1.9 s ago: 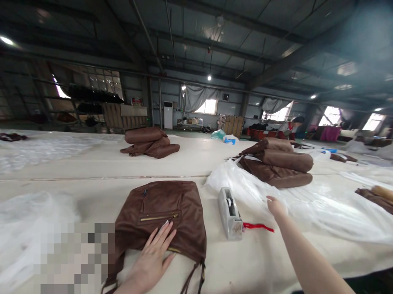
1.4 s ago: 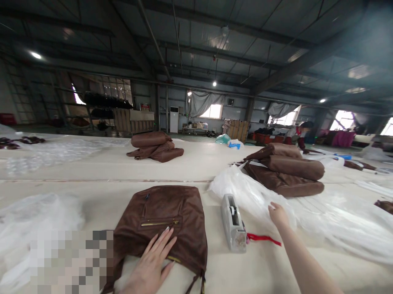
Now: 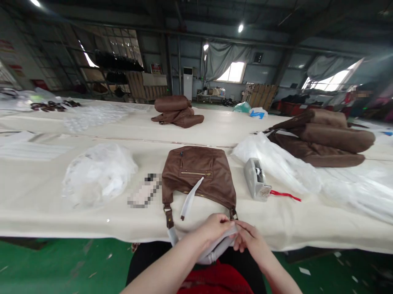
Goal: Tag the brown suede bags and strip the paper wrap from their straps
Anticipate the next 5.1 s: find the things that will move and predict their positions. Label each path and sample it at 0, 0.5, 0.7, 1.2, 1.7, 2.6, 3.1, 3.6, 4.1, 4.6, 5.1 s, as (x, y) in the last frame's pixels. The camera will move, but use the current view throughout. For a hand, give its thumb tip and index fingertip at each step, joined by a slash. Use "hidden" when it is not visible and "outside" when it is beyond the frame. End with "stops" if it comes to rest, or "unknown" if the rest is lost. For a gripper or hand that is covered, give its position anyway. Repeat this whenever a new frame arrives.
white paper sleeve: (220, 243) (193, 251) (180, 239) (191, 236) (191, 237) (197, 231) (198, 234) (197, 227) (208, 217) (219, 215) (225, 216)
left hand: (236, 223)/(230, 229) (213, 214)/(208, 225) (190, 206)/(192, 221) (199, 236)/(192, 240) (202, 235)/(195, 241) (207, 231)/(200, 235) (211, 224)/(202, 236) (201, 224)/(192, 235) (213, 215)/(208, 222) (225, 213)/(221, 219) (228, 215)/(227, 219)
right hand: (235, 224)/(230, 223) (223, 216)/(223, 223) (223, 224)/(222, 221) (234, 215)/(232, 214) (229, 218)/(228, 215) (215, 223)/(215, 223) (228, 211)/(222, 217) (220, 219)/(212, 216) (227, 218)/(218, 207) (236, 220)/(229, 205) (241, 220)/(235, 209)

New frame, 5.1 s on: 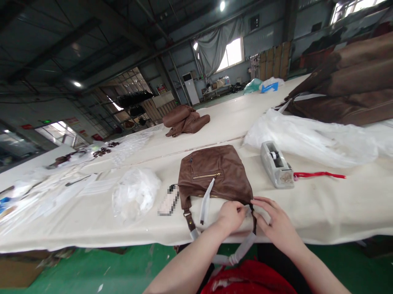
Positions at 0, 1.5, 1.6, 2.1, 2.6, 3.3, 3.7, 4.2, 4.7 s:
white paper sleeve: (244, 212) (240, 220) (239, 216) (234, 214) (235, 217) (236, 222) (237, 224) (234, 243) (236, 226)
piece of clear tape: hidden hidden hidden (282, 168) (289, 178) (239, 213) (240, 216) (241, 220) (240, 219)
left hand: (246, 209)/(248, 214) (240, 215)/(241, 223) (237, 215)/(240, 223) (234, 213)/(238, 220) (235, 215)/(240, 219) (238, 217)/(243, 222) (238, 218)/(243, 225) (242, 226)/(239, 230) (235, 218)/(240, 228)
right hand: (258, 214)/(250, 203) (241, 215)/(245, 225) (249, 208)/(250, 218) (283, 167)/(284, 170) (290, 179)/(292, 183) (239, 214)/(245, 223) (245, 216)/(248, 224) (244, 226)/(244, 233) (247, 230)/(244, 231)

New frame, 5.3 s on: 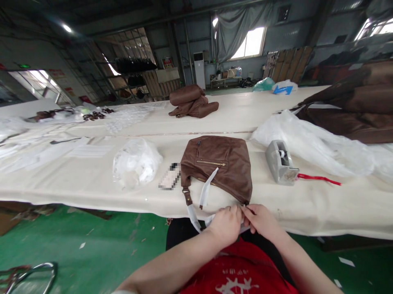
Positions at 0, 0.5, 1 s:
right hand: (241, 207)/(244, 221) (238, 211)/(241, 225) (253, 186)/(257, 184)

